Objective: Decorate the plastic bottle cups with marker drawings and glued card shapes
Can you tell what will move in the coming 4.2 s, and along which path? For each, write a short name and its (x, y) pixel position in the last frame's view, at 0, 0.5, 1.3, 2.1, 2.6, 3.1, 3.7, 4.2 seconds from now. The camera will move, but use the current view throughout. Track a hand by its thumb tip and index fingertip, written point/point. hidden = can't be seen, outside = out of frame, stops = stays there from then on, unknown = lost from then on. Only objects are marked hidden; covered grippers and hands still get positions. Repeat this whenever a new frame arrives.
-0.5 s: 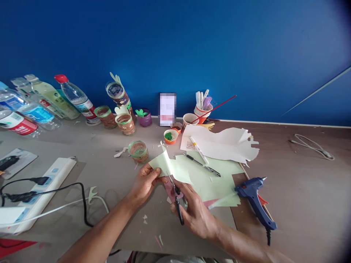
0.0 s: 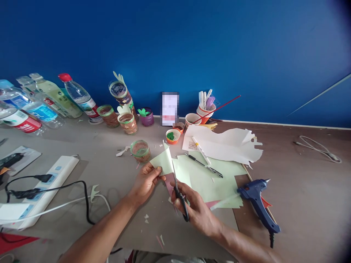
small light green card piece: (163, 163) (163, 163) (161, 163) (161, 163) (161, 163) (158, 164) (159, 168) (161, 171)
left hand: (164, 167)/(163, 165) (164, 166)/(163, 165) (162, 166)/(163, 164) (162, 165)/(163, 164) (161, 165)/(162, 163) (163, 168)/(164, 164) (166, 170)/(167, 169) (168, 174)/(170, 170)
right hand: (174, 197)/(174, 200) (174, 198)/(170, 194) (173, 197)/(170, 195) (177, 200)/(172, 197) (176, 197)/(171, 193) (175, 200)/(172, 197) (175, 202)/(171, 199) (174, 199)/(170, 196)

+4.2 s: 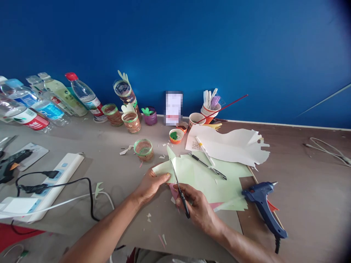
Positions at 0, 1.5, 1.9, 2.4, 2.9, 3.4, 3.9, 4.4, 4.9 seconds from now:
black-handled scissors: (179, 188) (194, 177) (227, 165) (210, 170) (195, 175) (198, 174) (202, 173) (206, 176) (206, 174)
large light green card sheet: (211, 181) (211, 179) (206, 180) (199, 175) stops
small light green card piece: (164, 170) (164, 170) (166, 173) (175, 187) (177, 184) (178, 181) (181, 176) (180, 174) (179, 172)
left hand: (172, 174)/(173, 169) (171, 173)/(173, 170) (173, 177)/(176, 179) (180, 194)/(182, 197) (182, 189)/(182, 176) (179, 184)/(180, 171) (184, 188)/(183, 188) (184, 182)/(179, 188) (182, 177)/(179, 183)
right hand: (177, 198)/(173, 196) (192, 184)/(186, 178) (223, 171)/(215, 163) (202, 177)/(201, 169) (189, 184)/(189, 171) (191, 182)/(193, 172) (194, 180)/(197, 171) (201, 183)/(202, 171) (204, 181)/(203, 167)

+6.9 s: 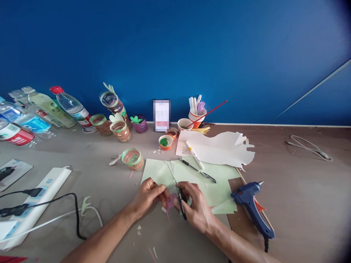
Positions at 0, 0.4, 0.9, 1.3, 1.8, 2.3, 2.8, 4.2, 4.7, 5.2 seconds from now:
black-handled scissors: (178, 191) (177, 191) (178, 191) (177, 190) (177, 190) (177, 191) (178, 189) (188, 179) (195, 175) (191, 179)
small light green card piece: (166, 180) (166, 180) (165, 179) (164, 179) (164, 179) (164, 180) (165, 181) (174, 198) (176, 189) (172, 190)
left hand: (167, 185)/(165, 192) (167, 187)/(168, 197) (165, 185)/(161, 190) (163, 181)/(159, 187) (161, 179)/(157, 186) (161, 179)/(156, 186) (161, 178)/(157, 185) (171, 199)/(168, 206) (167, 198)/(174, 201) (175, 198)/(175, 204)
right hand: (180, 199)/(177, 192) (179, 198)/(176, 193) (177, 197)/(175, 194) (177, 198)/(174, 194) (177, 198)/(174, 194) (177, 198)/(174, 194) (177, 197)/(175, 194) (179, 189)/(183, 177) (187, 180)/(191, 174) (183, 183)/(186, 178)

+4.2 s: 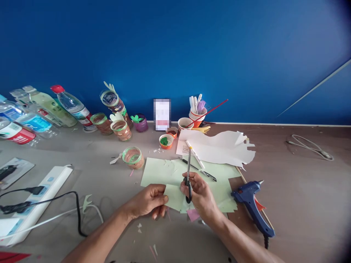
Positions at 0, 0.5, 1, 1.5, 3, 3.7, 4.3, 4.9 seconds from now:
black-handled scissors: (188, 178) (195, 174) (191, 177) (190, 179) (189, 180) (184, 186) (184, 184) (185, 182)
small light green card piece: (174, 197) (177, 187) (172, 188) (172, 186) (169, 187) (164, 175) (169, 184) (168, 180)
left hand: (172, 198)/(169, 204) (167, 196)/(174, 199) (175, 197)/(175, 202) (174, 193)/(173, 196) (170, 190)/(171, 203) (165, 181)/(163, 182) (172, 189)/(170, 190) (170, 186)/(167, 192)
right hand: (179, 187)/(183, 176) (187, 178)/(191, 173) (183, 182)/(186, 176) (181, 183)/(186, 176) (181, 188)/(184, 178) (180, 190)/(179, 182) stops

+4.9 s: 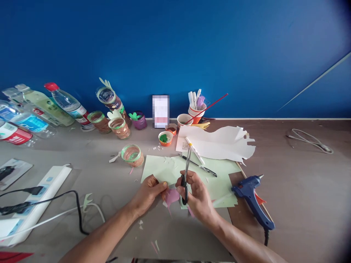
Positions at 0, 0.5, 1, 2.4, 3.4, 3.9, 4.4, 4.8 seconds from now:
black-handled scissors: (185, 178) (186, 178) (184, 180) (171, 192) (174, 190) stops
small light green card piece: (168, 177) (170, 187) (171, 193) (163, 177) stops
right hand: (178, 186)/(180, 176) (180, 188)/(181, 177) (179, 190)/(179, 178) (171, 199)/(169, 191) (176, 197)/(171, 191) (179, 199)/(172, 189) (178, 197)/(172, 190) (177, 197)/(172, 192)

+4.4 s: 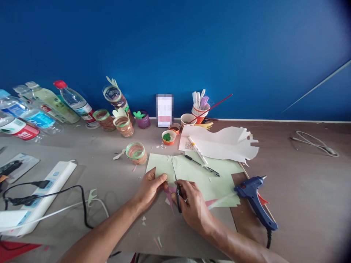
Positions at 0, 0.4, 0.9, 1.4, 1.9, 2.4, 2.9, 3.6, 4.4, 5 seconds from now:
black-handled scissors: (177, 187) (177, 188) (175, 191) (173, 194) (173, 196) (173, 196) (173, 197) (174, 193) (175, 192) (179, 192)
small light green card piece: (166, 175) (166, 176) (162, 175) (157, 176) (157, 176) (157, 176) (157, 176) (160, 177) (162, 176) (163, 176)
left hand: (169, 174)/(166, 178) (164, 170)/(162, 172) (158, 165)/(154, 171) (155, 162)/(154, 167) (155, 163)/(153, 169) (154, 162)/(153, 170) (155, 162)/(153, 171) (158, 165)/(156, 167) (161, 167)/(160, 172) (162, 167)/(160, 172)
right hand: (181, 195)/(175, 188) (180, 195)/(175, 190) (177, 198)/(173, 194) (176, 203)/(171, 197) (176, 205)/(171, 199) (177, 205)/(172, 199) (177, 205)/(172, 198) (176, 203)/(171, 195) (176, 202)/(172, 194) (179, 200)/(175, 196)

